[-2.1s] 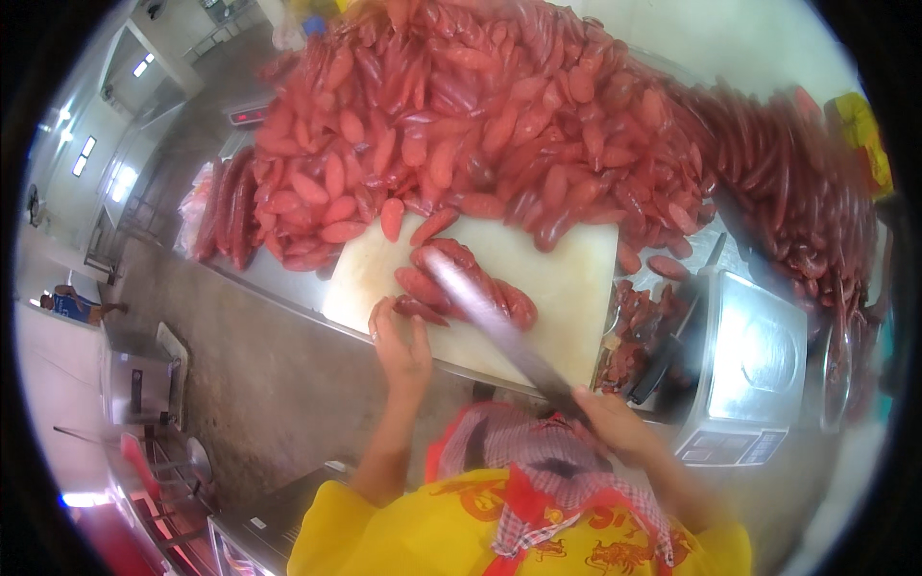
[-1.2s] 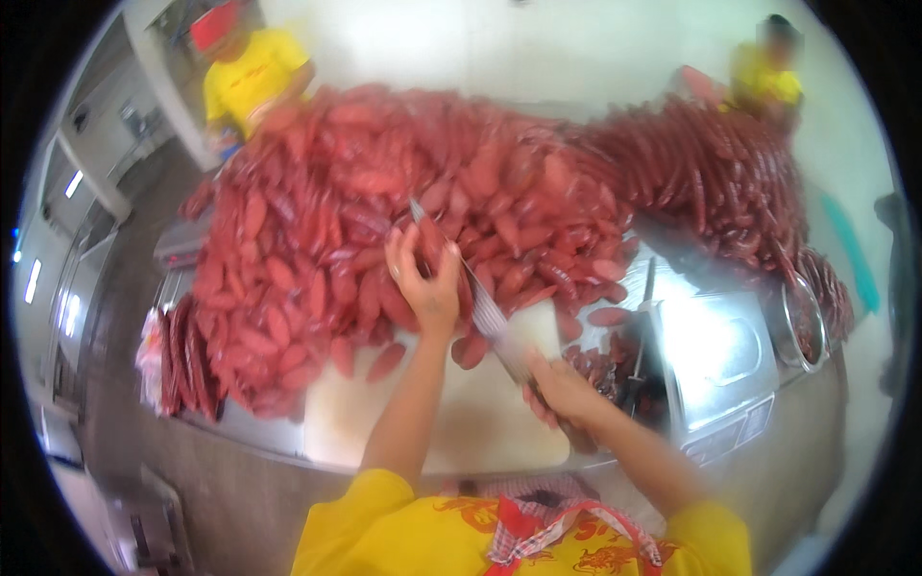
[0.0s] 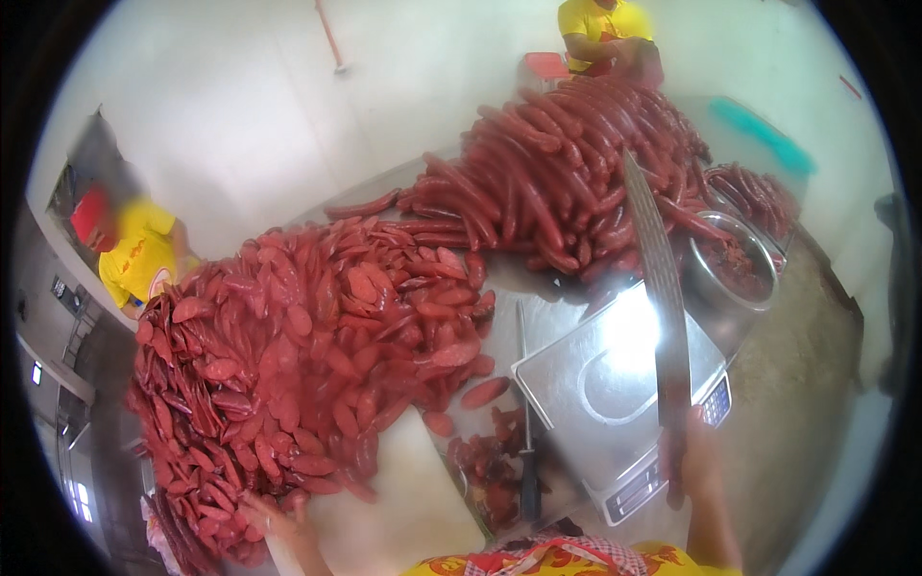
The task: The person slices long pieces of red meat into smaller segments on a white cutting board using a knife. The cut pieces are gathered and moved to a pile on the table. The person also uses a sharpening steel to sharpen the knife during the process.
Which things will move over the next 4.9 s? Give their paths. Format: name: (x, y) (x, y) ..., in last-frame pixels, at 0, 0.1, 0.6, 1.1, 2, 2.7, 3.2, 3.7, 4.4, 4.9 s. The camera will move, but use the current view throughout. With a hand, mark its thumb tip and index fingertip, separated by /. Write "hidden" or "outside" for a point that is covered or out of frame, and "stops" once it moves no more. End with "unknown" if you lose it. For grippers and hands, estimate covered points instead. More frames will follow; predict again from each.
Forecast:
long kitchen knife: (668, 324) (658, 316) (615, 326) (646, 347) (698, 302) (687, 317) (656, 335) (420, 450) (466, 537) (434, 541)
long red sausage: hidden hidden hidden hidden (442, 226) (431, 213) (407, 319) (363, 544) (355, 544) (349, 545)
left hand: (295, 491)/(244, 488) (287, 496)/(253, 501) (326, 423)/(299, 449) (371, 290)/(328, 300) (438, 232)/(433, 223) (417, 215)/(423, 208) (367, 338)/(362, 307) (382, 565)/(355, 528) (404, 545)/(393, 542) (407, 546)/(394, 545)
right hand: (700, 401)/(664, 445) (692, 389)/(660, 435) (656, 386)/(629, 434) (677, 414)/(645, 457) (709, 388)/(680, 418) (702, 396)/(671, 425) (684, 437)/(647, 475) (513, 519)/(520, 534) (537, 546)/(571, 538) (522, 560)/(550, 550)

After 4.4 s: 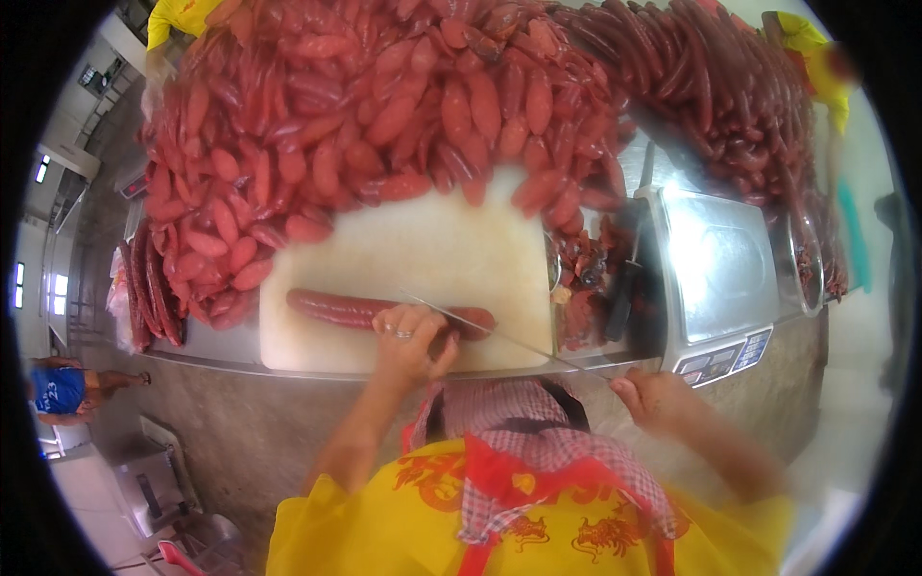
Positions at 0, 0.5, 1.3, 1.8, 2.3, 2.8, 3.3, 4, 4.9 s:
long kitchen knife: (526, 346) (488, 338) (502, 360) (501, 364) (450, 335) (426, 325) (475, 302) (447, 323) (404, 306)
long red sausage: (389, 314) (378, 315) (365, 313) (360, 313) (360, 312) (354, 311) (394, 321) (393, 315) (376, 310)
left hand: (449, 333)/(443, 323) (449, 336)/(441, 328) (438, 336)/(429, 327) (425, 334)/(418, 326) (412, 335)/(405, 328) (417, 339)/(409, 329) (421, 339)/(388, 310) (430, 342)/(428, 333) (409, 337)/(401, 329)
right hand: (612, 381)/(629, 390) (590, 392)/(605, 396) (591, 418)/(610, 419) (591, 420)/(607, 423) (520, 378)/(541, 382) (487, 364)/(506, 374) (548, 347)/(562, 361) (511, 365)/(531, 377) (463, 341)/(485, 354)

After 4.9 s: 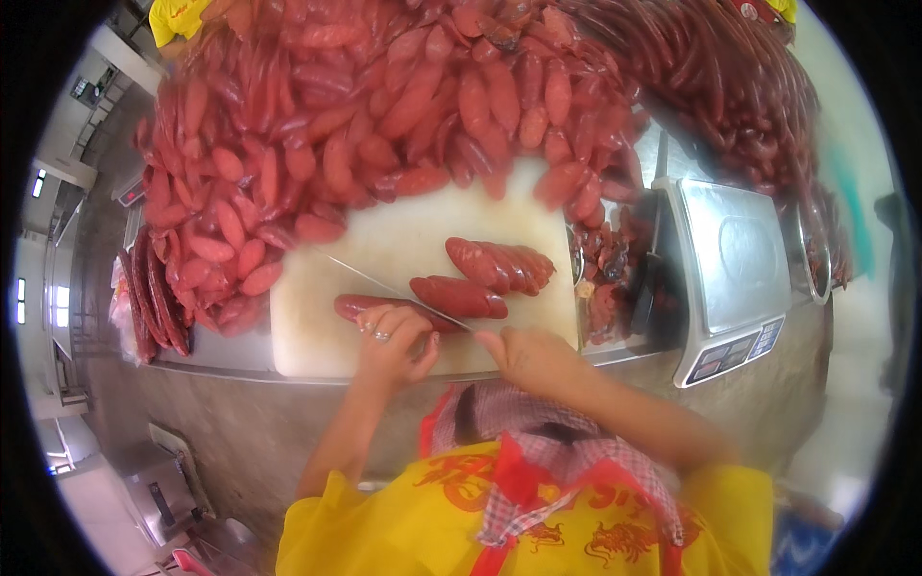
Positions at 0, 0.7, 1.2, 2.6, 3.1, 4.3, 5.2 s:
long kitchen knife: (425, 305) (408, 303) (427, 328) (456, 354) (436, 341) (600, 315) (576, 84)
long red sausage: (396, 311) (386, 310) (374, 310) (356, 316) (352, 316) hidden hidden
bunch of red sausage slices: (493, 274) (493, 274) (493, 274) (493, 274) (493, 274) (532, 272) outside
left hand: (431, 337)/(424, 329) (416, 336)/(407, 324) (408, 337)/(400, 325) (376, 334)/(367, 325) (376, 330)/(367, 321) (425, 254)/(392, 230) outside
right hand: (488, 340)/(509, 352) (470, 340)/(494, 348) (494, 367)/(519, 374) (546, 394)/(572, 403) (507, 376)/(529, 386) (644, 342)/(631, 389) (610, 98)/(596, 171)

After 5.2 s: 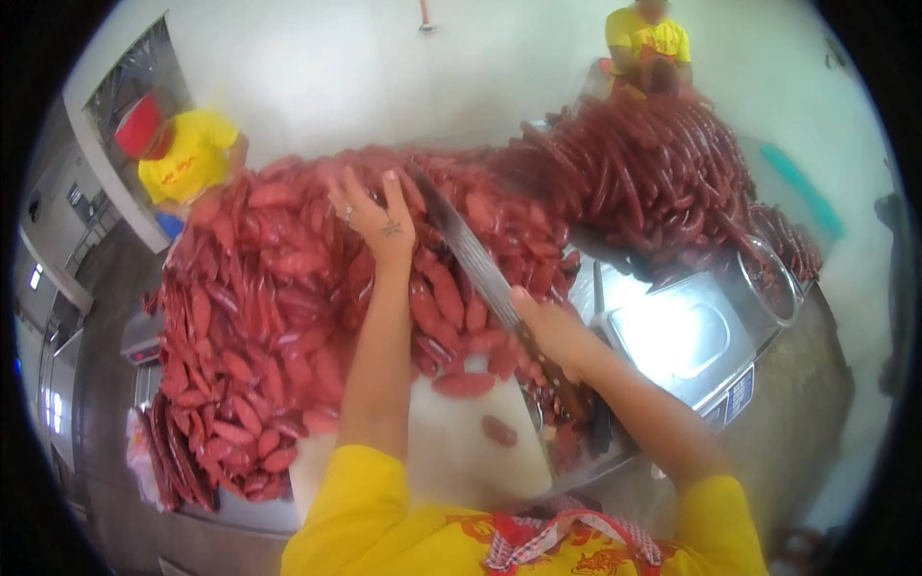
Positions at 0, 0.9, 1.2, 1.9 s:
long kitchen knife: (493, 285) (687, 346) stops
small sausage end slice: (498, 431) (495, 432) (475, 409) hidden
left hand: (393, 176)/(347, 168) (501, 451)/(482, 388) (463, 434)/(381, 382) (495, 301)/(439, 257)
right hand: (521, 289)/(523, 350) (701, 401)/(659, 431) stops

